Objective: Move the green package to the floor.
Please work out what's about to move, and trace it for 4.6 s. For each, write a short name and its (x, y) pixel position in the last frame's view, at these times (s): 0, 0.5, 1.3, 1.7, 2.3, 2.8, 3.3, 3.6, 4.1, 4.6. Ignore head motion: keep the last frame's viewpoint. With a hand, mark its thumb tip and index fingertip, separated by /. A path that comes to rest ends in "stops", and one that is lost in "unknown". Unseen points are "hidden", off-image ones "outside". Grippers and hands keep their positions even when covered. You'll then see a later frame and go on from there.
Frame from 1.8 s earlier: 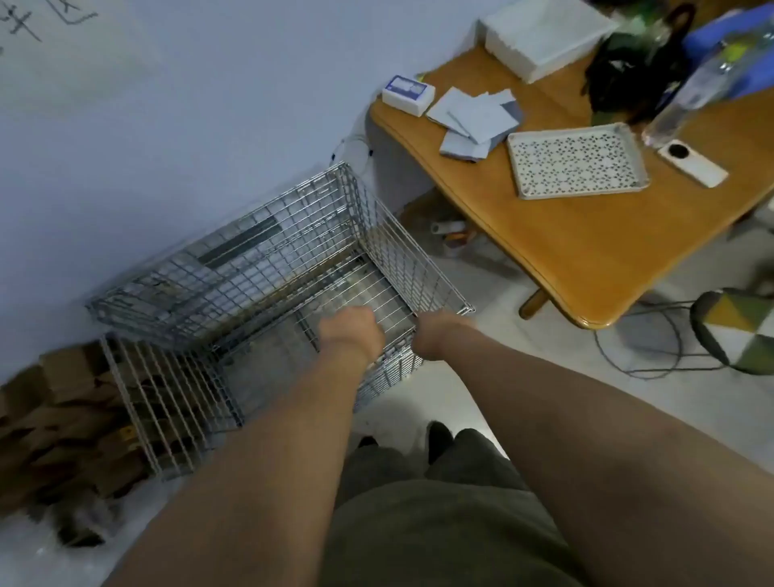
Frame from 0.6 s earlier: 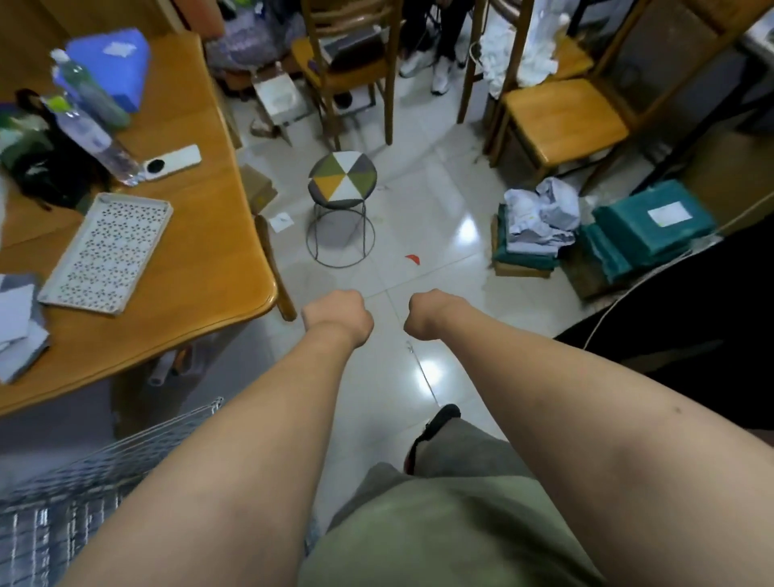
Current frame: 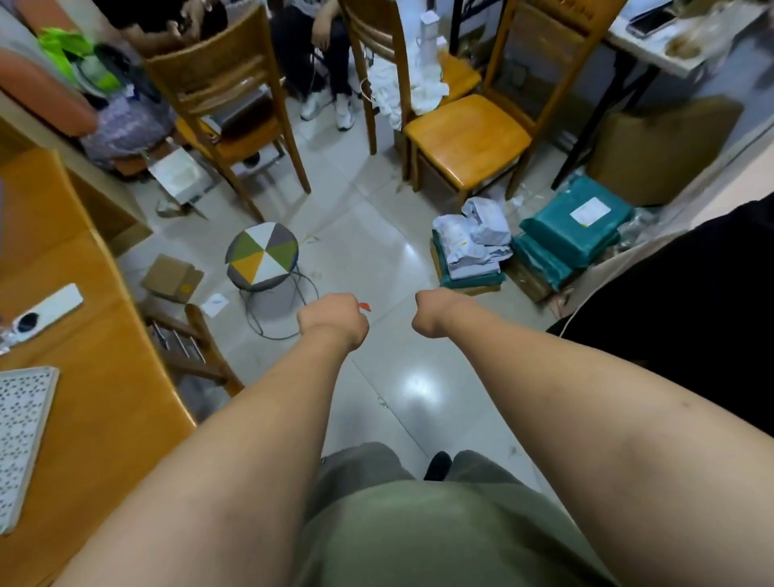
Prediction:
squarish green package with white label: (578, 219) (578, 219) (578, 219) (578, 219) (580, 213) (581, 212) (569, 189) (567, 150) (549, 128) (492, 256)
left hand: (349, 312)/(346, 317) (412, 193)/(408, 196) (504, 140)/(510, 137) (541, 132)/(563, 121) (559, 208)/(571, 189) (569, 213)/(575, 190) (563, 176)/(554, 169) (559, 124)/(564, 125) (534, 104)/(555, 102) (480, 217)/(522, 221)
right hand: (427, 317)/(425, 308) (462, 229)/(471, 227) (529, 170)/(547, 173) (556, 167)/(583, 163) (580, 216)/(614, 211) (579, 218)/(614, 220) (561, 191)/(602, 200) (552, 151)/(599, 163) (530, 127)/(577, 155) (466, 253)/(492, 310)

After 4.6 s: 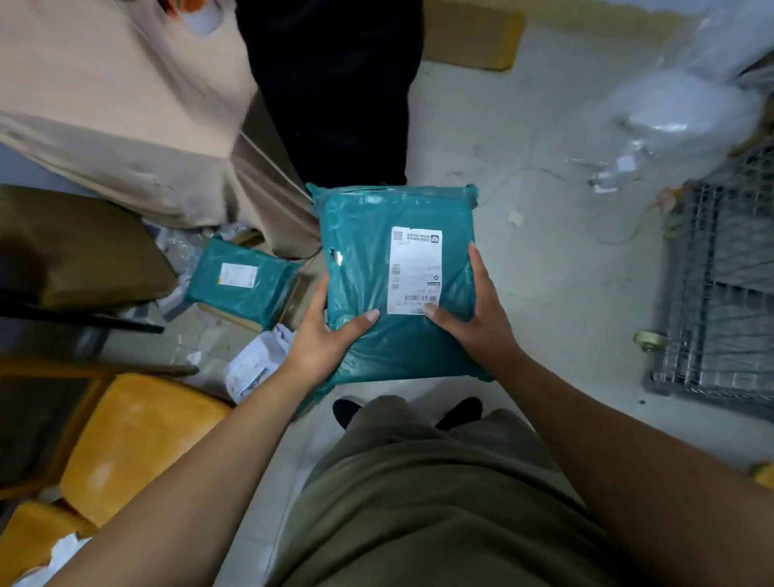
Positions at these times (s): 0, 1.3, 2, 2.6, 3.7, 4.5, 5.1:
squarish green package with white label: (399, 284) (708, 181) (656, 209) (616, 229) (602, 233) stops
left hand: (377, 314)/(349, 271) (738, 155)/(749, 91) (670, 188)/(664, 158) (627, 221)/(618, 198) (733, 72)/(713, 70) (613, 146)/(568, 146) (500, 340)/(457, 339)
right hand: (425, 308)/(471, 248) (771, 169)/outside (690, 199)/(725, 179) (637, 230)/(663, 206) (751, 78)/(744, 64) (637, 153)/(597, 137) (514, 315)/(458, 290)

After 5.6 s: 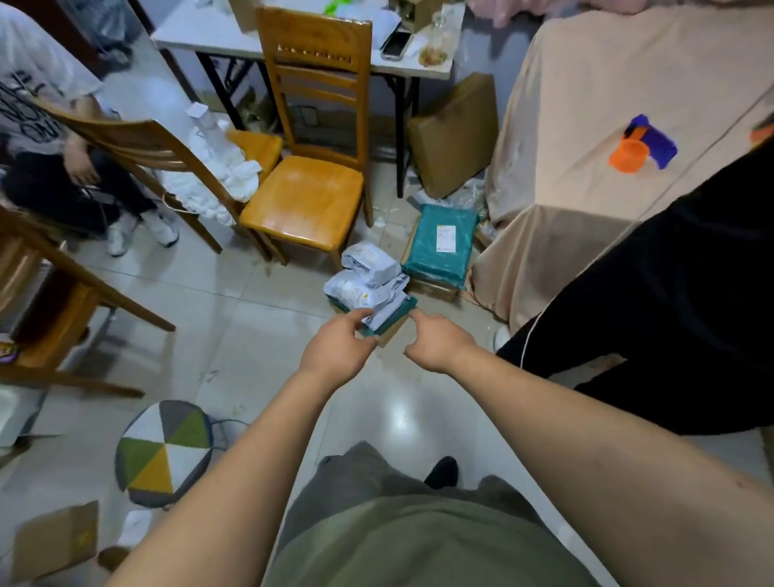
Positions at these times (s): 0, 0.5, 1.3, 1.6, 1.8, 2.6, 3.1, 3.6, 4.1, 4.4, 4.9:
long green package with white label: (441, 244) (441, 244) (441, 244) (441, 244) (443, 243) (436, 218) (421, 141) (478, 143) (579, 387) outside outside
left hand: (377, 334)/(371, 306) (356, 250)/(358, 228) (430, 195)/(431, 165) (428, 223)/(429, 197) (430, 241)/(432, 215) (428, 213)/(429, 183) (397, 121)/(420, 76) (431, 106)/(489, 47) (540, 338)/(668, 329) (624, 562)/outside outside
right hand: (407, 348)/(412, 316) (397, 256)/(401, 244) (451, 210)/(471, 189) (447, 233)/(467, 216) (442, 247)/(465, 228) (434, 215)/(460, 193) (405, 127)/(457, 101) (438, 111)/(532, 85) (542, 357)/(706, 439) (618, 577)/outside outside

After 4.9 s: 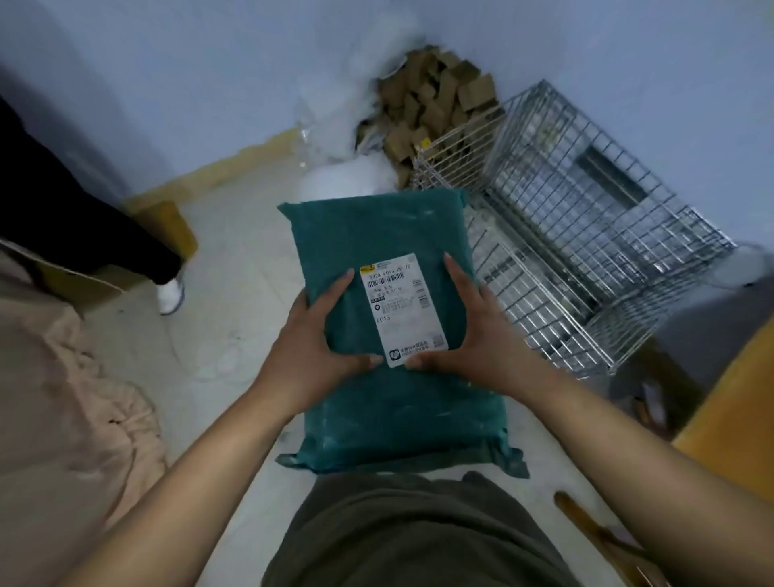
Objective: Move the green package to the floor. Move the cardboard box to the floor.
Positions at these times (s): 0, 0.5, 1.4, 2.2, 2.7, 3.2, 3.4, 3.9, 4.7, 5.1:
long green package with white label: (393, 330) (405, 259) (392, 295) stops
left hand: (383, 360)/(352, 267) (407, 256)/(375, 208) (394, 289)/(374, 270) (382, 290)/(369, 275) (365, 256)/(349, 242) (362, 291)/(333, 284) (359, 361)/(322, 361) outside outside outside
right hand: (408, 367)/(449, 253) (421, 254)/(440, 184) (401, 286)/(403, 255) (400, 286)/(401, 262) (368, 252)/(356, 233) (366, 291)/(327, 276) (367, 353)/(315, 347) outside outside outside

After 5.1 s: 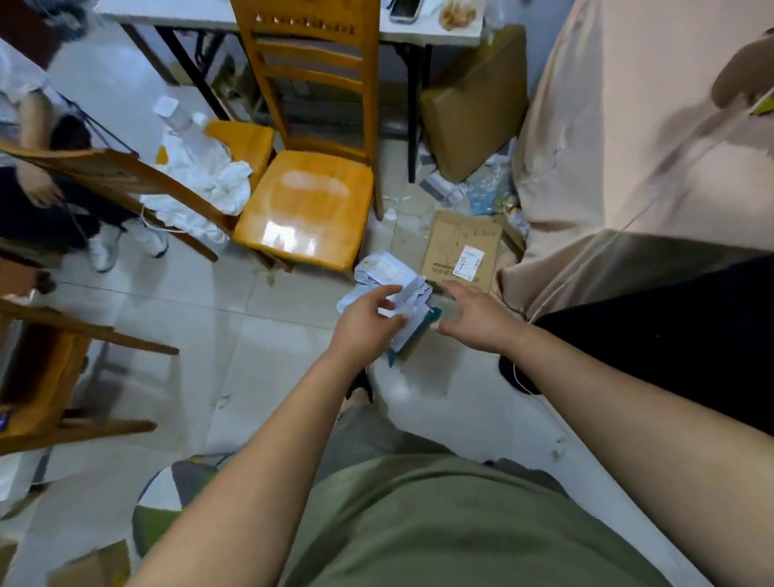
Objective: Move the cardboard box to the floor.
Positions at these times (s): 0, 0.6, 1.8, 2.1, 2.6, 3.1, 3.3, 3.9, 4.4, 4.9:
cardboard box with handwritten numbers: (462, 253) (462, 253) (462, 245) (468, 213) (444, 186) (457, 272) (492, 359) outside outside outside
left hand: (406, 311)/(401, 286) (392, 221)/(396, 205) (447, 253)/(442, 213) (449, 220)/(446, 176) (400, 171)/(413, 97) (400, 233)/(469, 147) (449, 332)/(552, 253) outside outside outside
right hand: (435, 326)/(439, 282) (439, 235)/(463, 206) (468, 258)/(493, 226) (477, 230)/(502, 194) (437, 193)/(497, 144) (439, 292)/(560, 281) (480, 410)/(626, 450) outside outside outside

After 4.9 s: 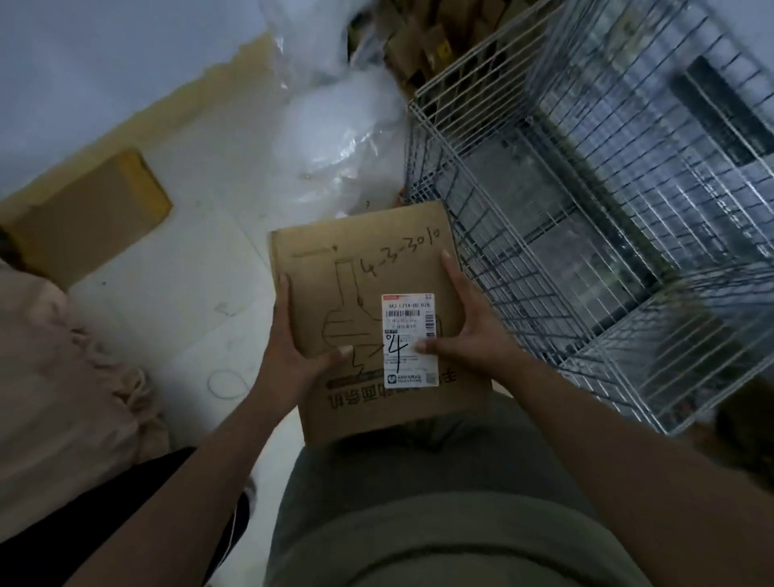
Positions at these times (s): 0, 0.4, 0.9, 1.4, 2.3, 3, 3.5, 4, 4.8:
cardboard box with handwritten numbers: (377, 321) (389, 273) stops
left hand: (353, 353)/(282, 274) (378, 276)/(332, 240) (380, 264)/(349, 250) (353, 261)/(346, 249) outside outside outside outside outside
right hand: (414, 351)/(448, 251) (408, 270)/(429, 218) (405, 264)/(420, 224) (382, 259)/(387, 229) outside outside outside outside outside

